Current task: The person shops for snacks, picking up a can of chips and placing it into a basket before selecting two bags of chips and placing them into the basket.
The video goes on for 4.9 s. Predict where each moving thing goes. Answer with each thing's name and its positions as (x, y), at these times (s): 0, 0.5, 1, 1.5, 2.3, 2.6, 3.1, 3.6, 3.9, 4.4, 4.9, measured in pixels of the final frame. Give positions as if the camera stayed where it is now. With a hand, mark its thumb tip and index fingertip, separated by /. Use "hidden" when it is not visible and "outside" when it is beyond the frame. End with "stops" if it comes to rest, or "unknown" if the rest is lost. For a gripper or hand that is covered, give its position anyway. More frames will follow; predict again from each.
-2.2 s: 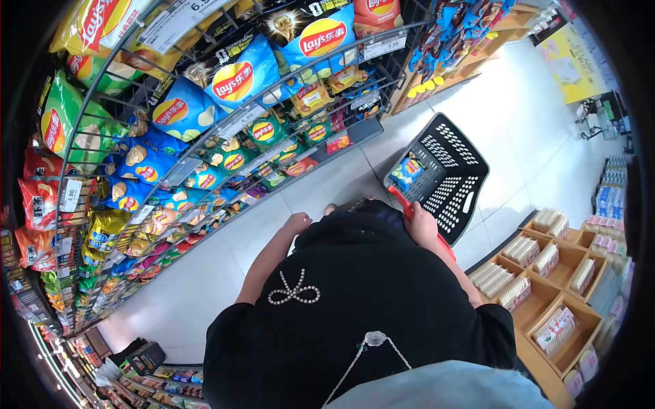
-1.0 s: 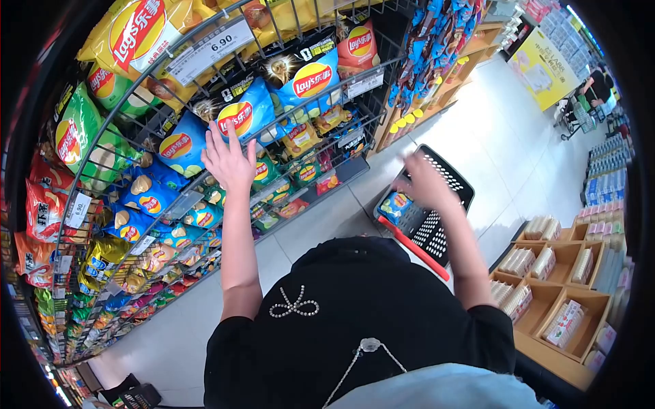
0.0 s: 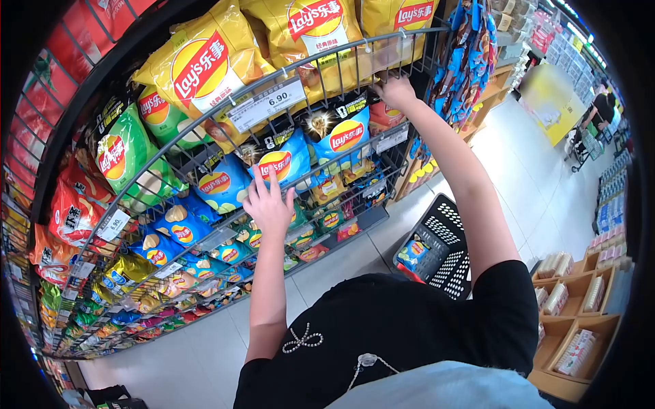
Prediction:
red Lay's chip bag: (385, 112) (390, 105) (402, 104) (422, 180) (288, 295) (262, 303) (297, 276) (328, 260) (331, 257) (341, 257) (343, 254)
right hand: (369, 87)/(378, 75) (392, 97)/(393, 89) (408, 117)/(407, 111) (449, 160)/(446, 153) (306, 270)/(290, 255) (295, 273)/(277, 234) (323, 271)/(316, 239) (356, 256)/(352, 233) (360, 278)/(356, 244) (367, 278)/(366, 248) (375, 290)/(370, 252)

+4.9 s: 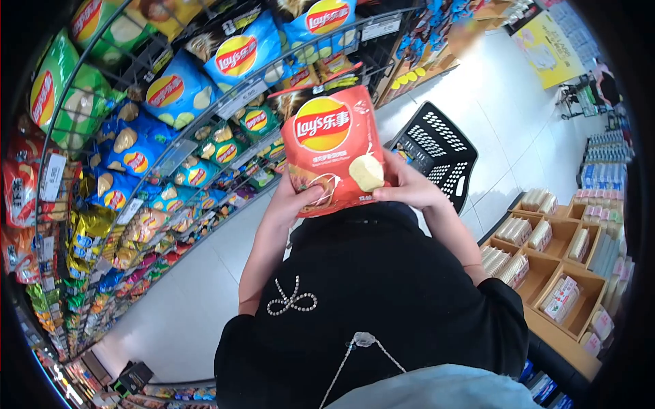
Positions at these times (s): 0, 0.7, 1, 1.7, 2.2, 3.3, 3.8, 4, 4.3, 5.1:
red Lay's chip bag: (332, 145) (371, 137) (397, 145) (476, 153) (430, 159) (407, 163) (405, 158) stops
left hand: (321, 190)/(309, 157) (336, 173)/(333, 153) (341, 167)/(345, 159) (366, 160)/(370, 159) (375, 163)/(375, 162) (353, 192)/(352, 193) (355, 193)/(355, 193) (358, 188)/(358, 187) (346, 178)/(345, 174) unknown
right hand: (374, 194)/(363, 147) (393, 185)/(400, 191) (408, 187)/(420, 195) (484, 158)/(477, 158) (428, 175)/(424, 175) (398, 182)/(397, 184) (399, 183)/(398, 185) (400, 177)/(400, 179) (404, 169)/(404, 171) (410, 195)/(418, 187)

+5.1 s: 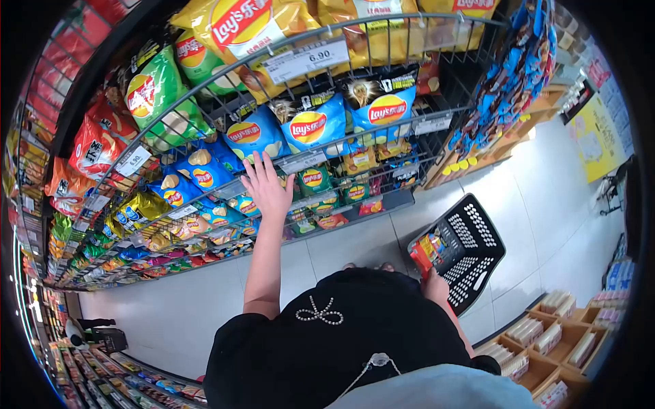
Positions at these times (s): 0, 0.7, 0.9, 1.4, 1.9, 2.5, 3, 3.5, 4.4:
yellow Lay's chip bag: (251, 26) (251, 26) (251, 26) (251, 26) (249, 17) (238, 16) (229, 14) (186, 18) (365, 216)
right hand: (423, 280)/(432, 274) (428, 260)/(434, 263) (435, 253)/(441, 257) (439, 252)/(444, 255) (439, 253)/(444, 256) (440, 254)/(444, 256) (439, 255)/(444, 254) (438, 255)/(445, 253) (381, 271)/(387, 224)

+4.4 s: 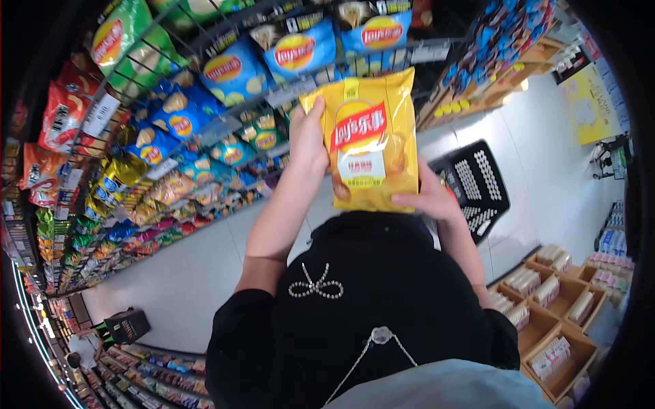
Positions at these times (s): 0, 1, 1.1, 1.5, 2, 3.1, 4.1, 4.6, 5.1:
yellow Lay's chip bag: (366, 141) (360, 159) (358, 159) (350, 158) (354, 166) (356, 169) (351, 172) stops
left hand: (317, 95)/(324, 92) (329, 148)/(331, 144) (328, 146)/(332, 143) (317, 143)/(327, 141) (329, 147)/(346, 149) (312, 140)/(329, 140) (312, 143)/(324, 140) (305, 140)/(320, 139) (303, 142)/(315, 144)
right hand: (394, 198)/(395, 147) (385, 194)/(385, 166) (380, 203)/(382, 167) (388, 191)/(378, 189) (389, 195)/(383, 195) (378, 187)/(391, 161) (370, 190)/(392, 157) (370, 183)/(384, 159) (377, 177)/(383, 161)

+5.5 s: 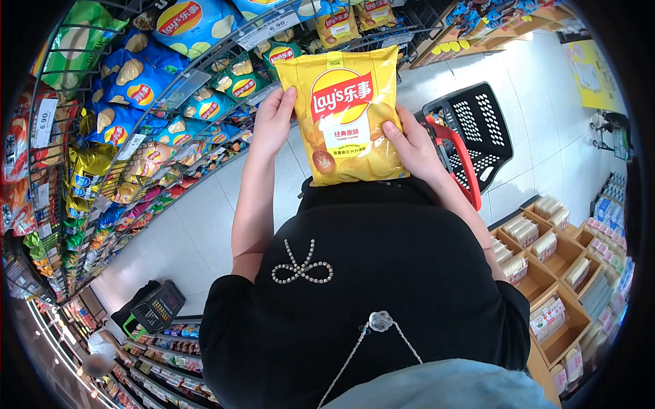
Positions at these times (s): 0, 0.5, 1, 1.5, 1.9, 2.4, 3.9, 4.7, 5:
yellow Lay's chip bag: (346, 117) (357, 109) (303, 104) (306, 108) (326, 95) (363, 84) (361, 103) (345, 112) (336, 102)
left hand: (292, 90)/(303, 90) (301, 103)/(313, 92) (298, 104)/(340, 96) (322, 101)/(373, 130) (320, 100)/(362, 104) (345, 108)/(327, 81) (342, 147)/(336, 105) (333, 132)/(327, 101) (324, 118)/(319, 96)
right hand: (386, 124)/(387, 106) (396, 115)/(396, 102) (395, 143)/(371, 105) (386, 129)/(379, 102) (394, 127)/(389, 97) (390, 134)/(390, 105) (390, 149)/(384, 113) (389, 159)/(377, 146) (394, 156)/(387, 138)

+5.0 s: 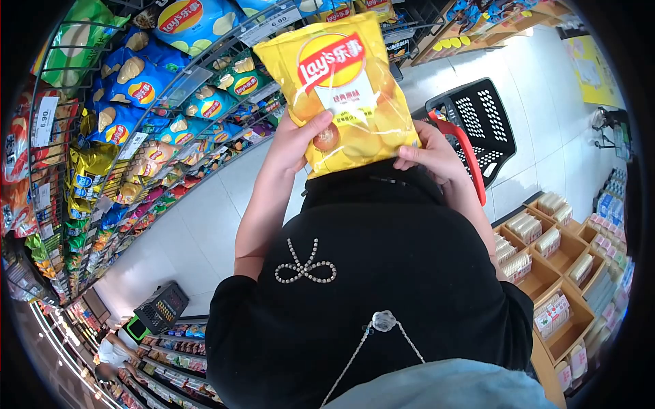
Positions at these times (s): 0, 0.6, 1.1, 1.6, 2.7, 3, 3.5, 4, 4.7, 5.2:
yellow Lay's chip bag: (340, 96) (329, 88) (337, 99) (402, 101) (356, 111) (369, 109) (367, 109) (365, 108) (357, 101) (359, 103)
left hand: (329, 112)/(323, 90) (323, 102)/(322, 90) (321, 102)/(326, 94) (326, 97)/(341, 103) (310, 118)/(342, 97) (335, 114)/(339, 81) (353, 120)/(344, 93) (350, 121)/(346, 93) (342, 114)/(336, 89) (344, 116)/(338, 90)
right hand: (399, 150)/(392, 132) (388, 114)/(384, 124) (385, 122)/(379, 124) (405, 122)/(404, 119) (394, 123)/(387, 94) (394, 120)/(395, 95) (392, 122)/(398, 95) (393, 123)/(399, 95) (388, 139)/(384, 113) unknown

